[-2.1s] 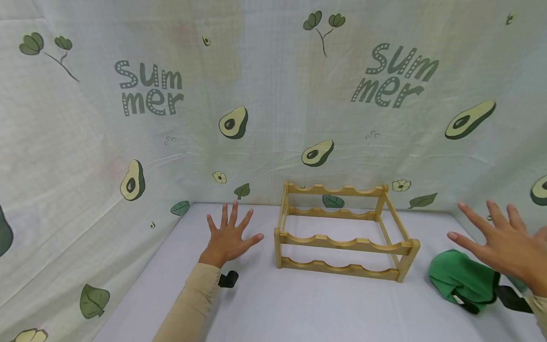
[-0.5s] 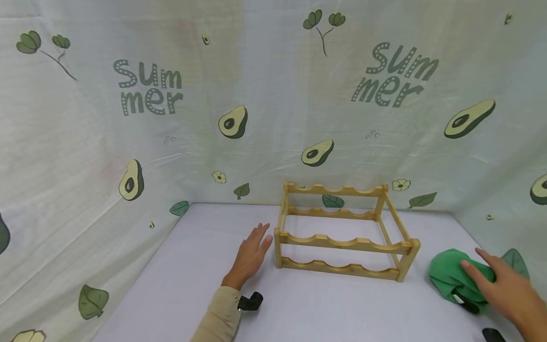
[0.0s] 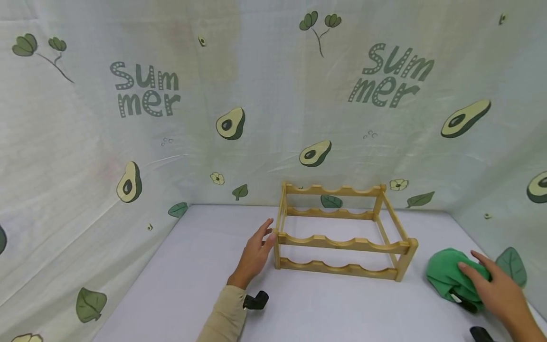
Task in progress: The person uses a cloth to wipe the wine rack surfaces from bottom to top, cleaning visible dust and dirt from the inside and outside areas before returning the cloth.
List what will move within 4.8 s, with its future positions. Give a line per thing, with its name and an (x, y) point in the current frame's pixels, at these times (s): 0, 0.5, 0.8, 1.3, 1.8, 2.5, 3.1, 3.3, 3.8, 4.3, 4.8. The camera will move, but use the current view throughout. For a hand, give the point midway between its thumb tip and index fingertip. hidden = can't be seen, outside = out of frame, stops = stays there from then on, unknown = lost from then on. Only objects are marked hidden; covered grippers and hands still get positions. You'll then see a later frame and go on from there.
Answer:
green cloth: (456, 277) (452, 276) (451, 275) (446, 274) (441, 270) (435, 267) (439, 265) (441, 265) (445, 264) (447, 261) (442, 267)
left hand: (275, 228) (281, 227) (281, 227) (281, 227) (281, 226) (281, 227) (281, 226) (281, 226) (286, 232) (295, 234) (299, 232)
right hand: (482, 262) (475, 267) (476, 276) (466, 275) (450, 277) (442, 278) (450, 269) (452, 267) (460, 265) (463, 262) (453, 266)

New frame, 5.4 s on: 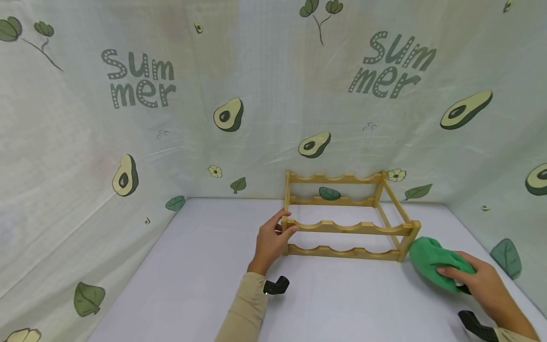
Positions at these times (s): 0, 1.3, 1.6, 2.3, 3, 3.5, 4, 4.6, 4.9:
green cloth: (438, 263) (405, 272) (397, 268) (380, 263) (374, 261) (369, 259) (361, 259) (349, 261) (345, 261)
right hand: (447, 263) (409, 272) (399, 269) (387, 264) (379, 264) (373, 265) (366, 261) (350, 266) (344, 264)

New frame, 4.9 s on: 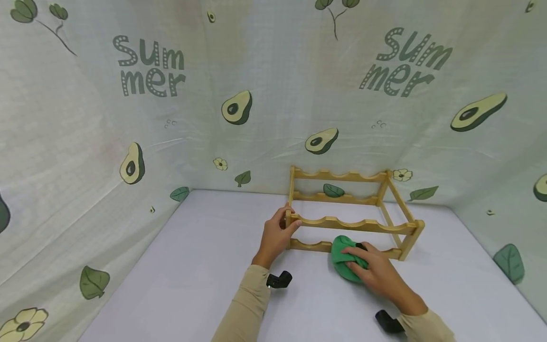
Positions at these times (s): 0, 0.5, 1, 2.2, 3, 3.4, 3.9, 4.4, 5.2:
green cloth: (349, 258) (347, 256) (349, 256) (338, 254) (325, 254) (306, 252) (303, 250) (305, 248) (315, 251)
right hand: (347, 261) (345, 254) (354, 254) (338, 258) (324, 260) (306, 258) (303, 251) (310, 248) (323, 254)

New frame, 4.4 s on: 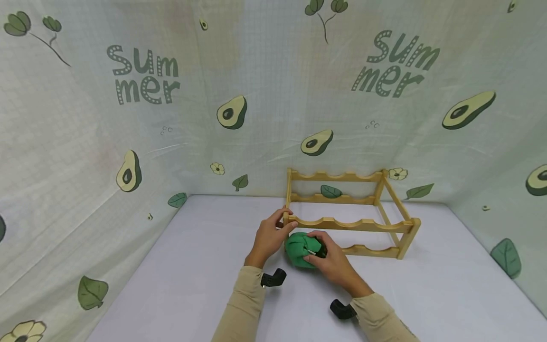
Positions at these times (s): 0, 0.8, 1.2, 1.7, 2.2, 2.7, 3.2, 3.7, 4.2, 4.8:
green cloth: (303, 250) (313, 252) (323, 254) (333, 253) (345, 254) (350, 254) (359, 253) (371, 256) (388, 257) (403, 261)
right hand: (307, 249) (321, 255) (331, 256) (344, 257) (356, 256) (362, 256) (373, 257) (387, 258) (403, 261) (418, 262)

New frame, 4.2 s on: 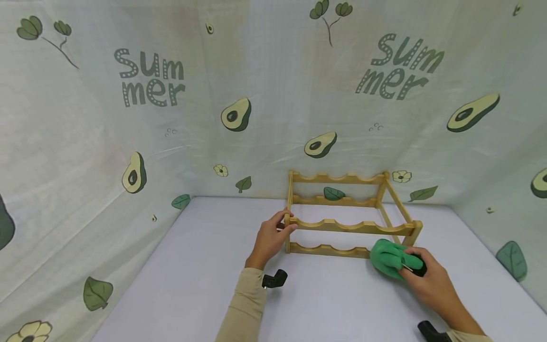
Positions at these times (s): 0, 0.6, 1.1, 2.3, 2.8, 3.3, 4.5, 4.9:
green cloth: (392, 259) (407, 263) (416, 263) (440, 244) (429, 256) (424, 261) (427, 244) (401, 244)
right hand: (407, 263) (423, 264) (435, 261) (461, 250) (448, 258) (441, 259) (444, 250) (416, 249)

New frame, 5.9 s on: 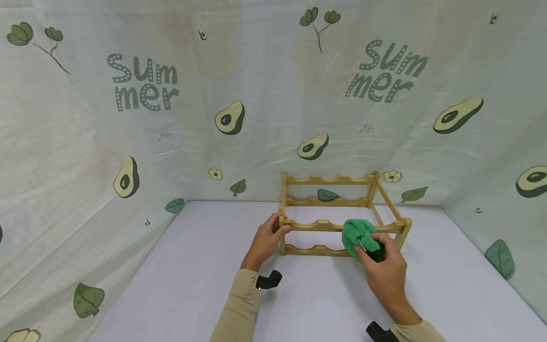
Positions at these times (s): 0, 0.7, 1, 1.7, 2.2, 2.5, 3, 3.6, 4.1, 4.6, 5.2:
green cloth: (360, 238) (331, 236) (329, 236) (327, 235) (304, 236) (300, 236) (297, 235) (302, 236) (313, 236) (324, 237) (343, 235)
right hand: (367, 245) (337, 242) (334, 241) (331, 242) (309, 245) (303, 244) (300, 243) (309, 241) (323, 240) (336, 242) (358, 240)

